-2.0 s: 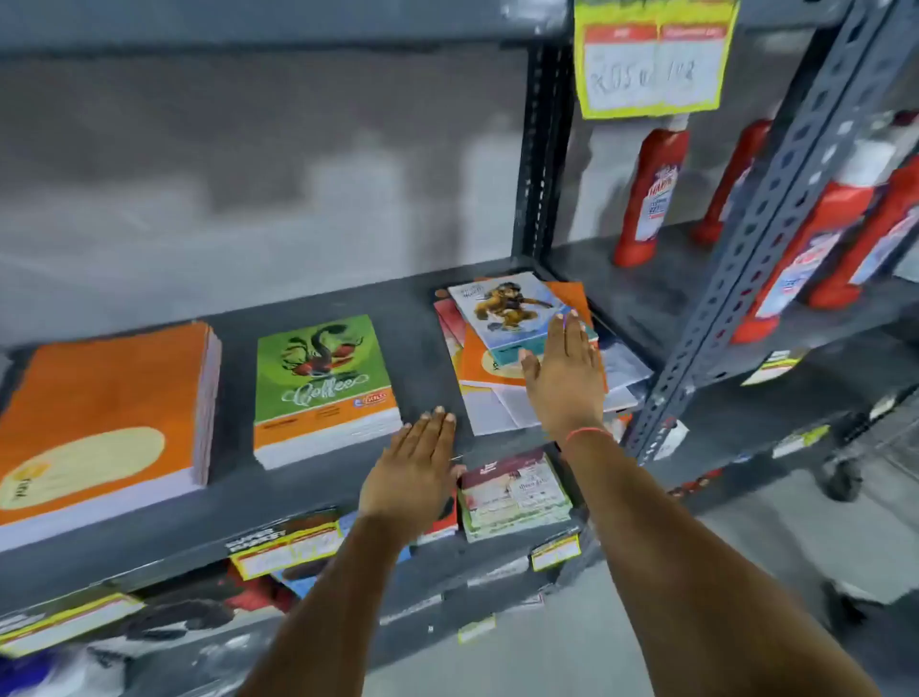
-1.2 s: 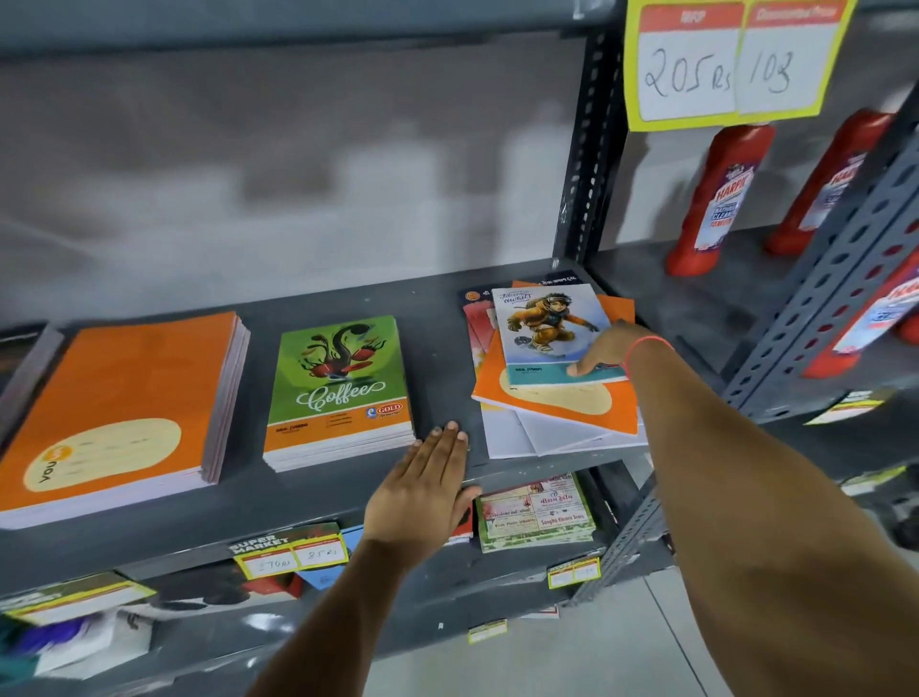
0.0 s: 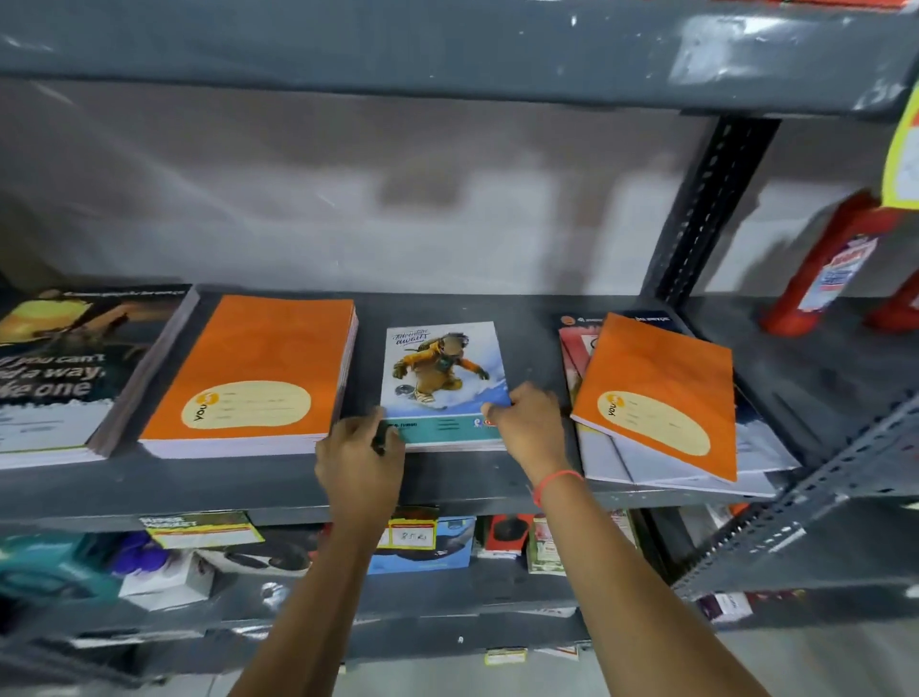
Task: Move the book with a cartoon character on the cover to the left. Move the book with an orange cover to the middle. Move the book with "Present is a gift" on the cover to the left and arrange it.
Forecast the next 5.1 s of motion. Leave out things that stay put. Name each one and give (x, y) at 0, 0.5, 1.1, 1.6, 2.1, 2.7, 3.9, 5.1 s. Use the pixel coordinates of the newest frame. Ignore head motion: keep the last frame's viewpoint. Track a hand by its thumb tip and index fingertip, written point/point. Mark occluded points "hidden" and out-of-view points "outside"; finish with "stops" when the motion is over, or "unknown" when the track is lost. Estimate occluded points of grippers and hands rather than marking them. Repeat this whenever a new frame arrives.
orange notebook: (661, 392) (664, 386) (684, 395) (465, 297) (253, 366) (258, 373) stops
"Present is a gift" book: (663, 463) (663, 463) (663, 463) (663, 463) (663, 463) (663, 463) (638, 339) (46, 379)
left hand: (385, 432)/(379, 413) (562, 399)/(562, 387) (615, 412)/(627, 411) (387, 357)/(386, 356) (168, 425)/(144, 411) (439, 376)/(447, 376) (549, 374)/(550, 356) outside
right hand: (488, 403)/(500, 409) (653, 415)/(679, 409) (726, 460)/(725, 453) (518, 358)/(512, 342) (297, 414)/(327, 367) (519, 376)/(548, 360) (704, 411)/(725, 403) (79, 429)/(69, 445)

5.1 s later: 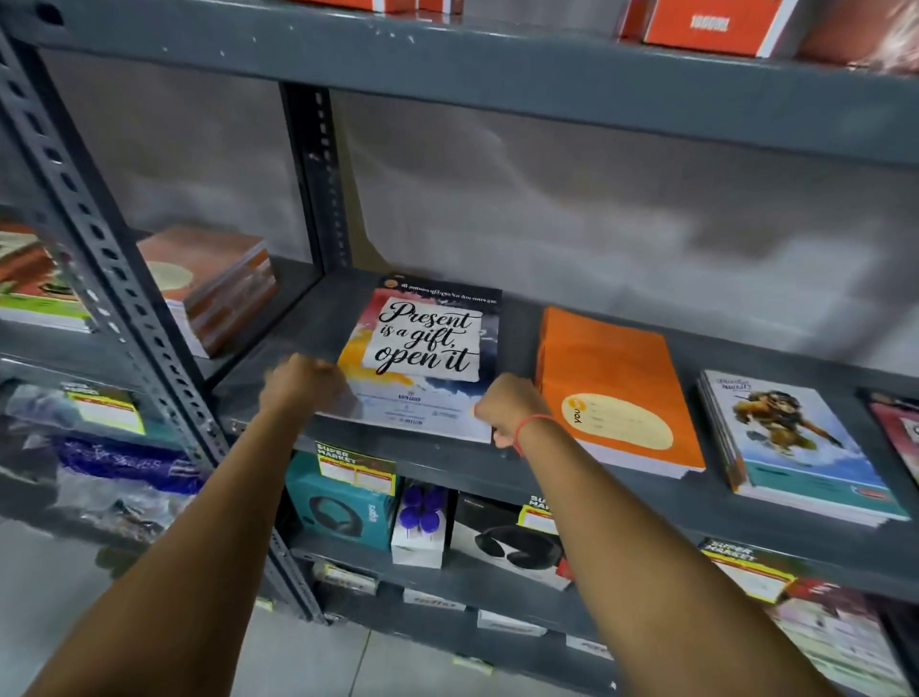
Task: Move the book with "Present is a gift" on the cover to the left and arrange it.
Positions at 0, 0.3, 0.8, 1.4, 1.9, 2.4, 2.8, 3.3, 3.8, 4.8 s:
"Present is a gift" book: (427, 354) (427, 353) (406, 345) (406, 345) (406, 345) (406, 345) (406, 345) hidden hidden hidden
"Present is a gift" book: (899, 428) (899, 428) (899, 428) outside outside (729, 345) (439, 335) (420, 354) (415, 353) (418, 345)
left hand: (328, 374)/(323, 382) (400, 354)/(389, 338) outside outside outside (607, 359)/(627, 363) (335, 368)/(337, 384) (321, 386)/(314, 367) (336, 417)/(334, 370) (331, 407)/(332, 371)
right hand: (488, 407)/(484, 418) (550, 364)/(554, 369) outside outside outside (782, 393)/(820, 386) (487, 391)/(517, 390) (485, 403)/(512, 387) (451, 444)/(487, 391) (467, 427)/(494, 391)

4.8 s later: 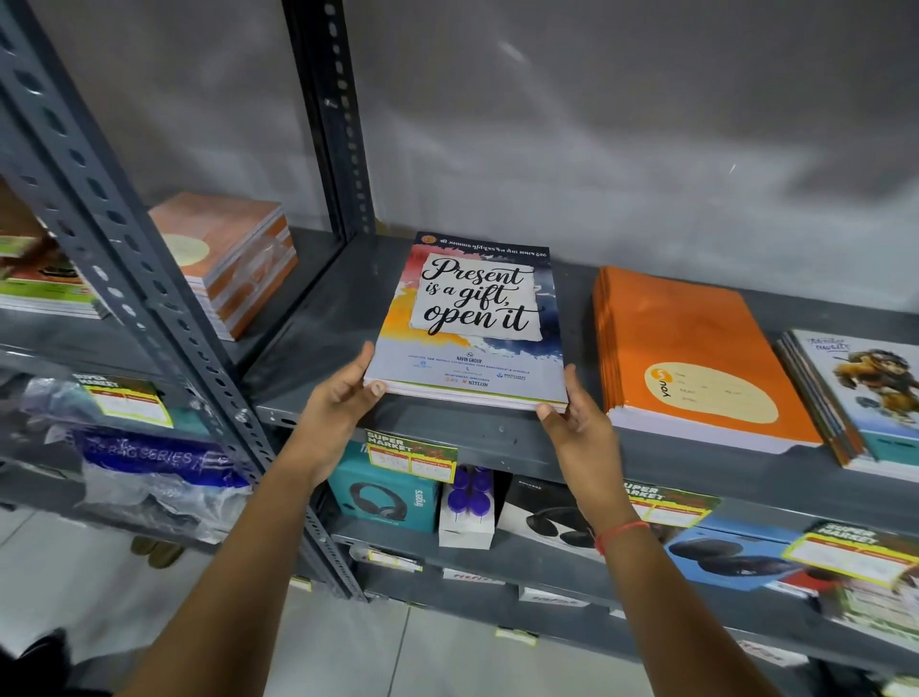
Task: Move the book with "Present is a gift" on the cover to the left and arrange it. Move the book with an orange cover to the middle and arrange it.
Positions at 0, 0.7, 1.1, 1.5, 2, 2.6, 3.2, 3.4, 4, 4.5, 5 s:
left hand: (381, 390)/(376, 349) (382, 374)/(374, 343) (379, 369)/(373, 342) (378, 380)/(372, 347) (377, 367)/(370, 344) (544, 395)/(521, 342) (645, 401)/(622, 364) (639, 408)/(621, 370) (639, 401)/(615, 372) (634, 396)/(608, 363) (624, 404)/(607, 369)
right hand: (536, 406)/(562, 364) (543, 393)/(563, 362) (546, 393)/(561, 365) (549, 399)/(563, 365) (547, 394)/(563, 363) (708, 406)/(717, 361) (783, 437)/(802, 393) (790, 435)/(795, 393) (790, 431)/(794, 395) (781, 433)/(790, 398) (776, 435)/(785, 402)

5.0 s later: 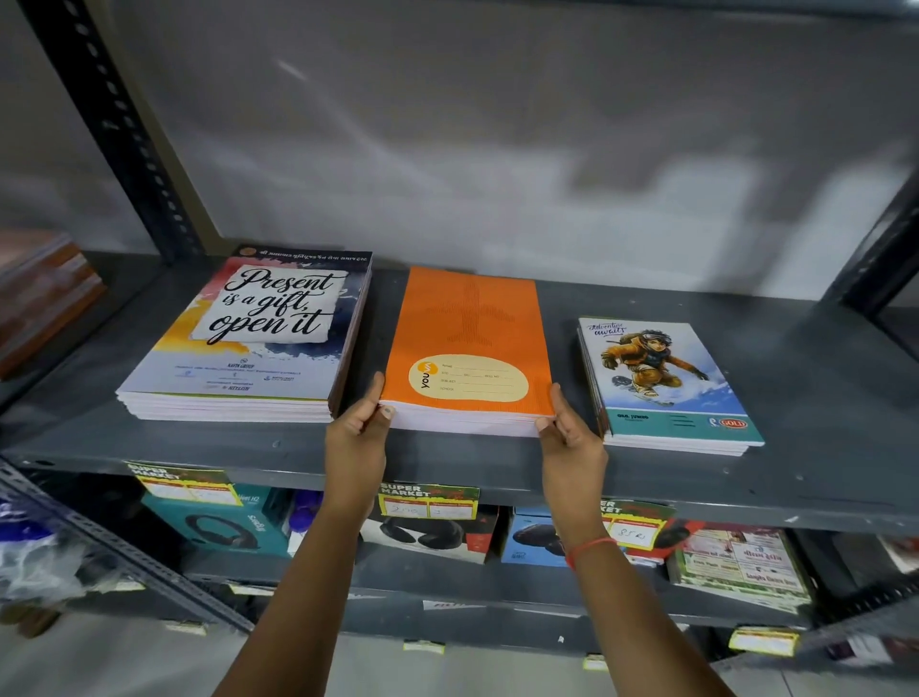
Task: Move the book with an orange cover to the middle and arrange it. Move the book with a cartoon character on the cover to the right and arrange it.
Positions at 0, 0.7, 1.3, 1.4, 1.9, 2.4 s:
small book with cartoon snowboarder cover: (662, 378) (662, 378) (639, 375) stops
left hand: (391, 407)/(380, 373) (601, 452)/(592, 395) (614, 432)/(600, 392) (612, 432)/(598, 394) (616, 428)/(599, 401) (605, 428)/(591, 399)
right hand: (538, 421)/(551, 389) (760, 439)/(797, 410) (736, 441)/(741, 401) stops

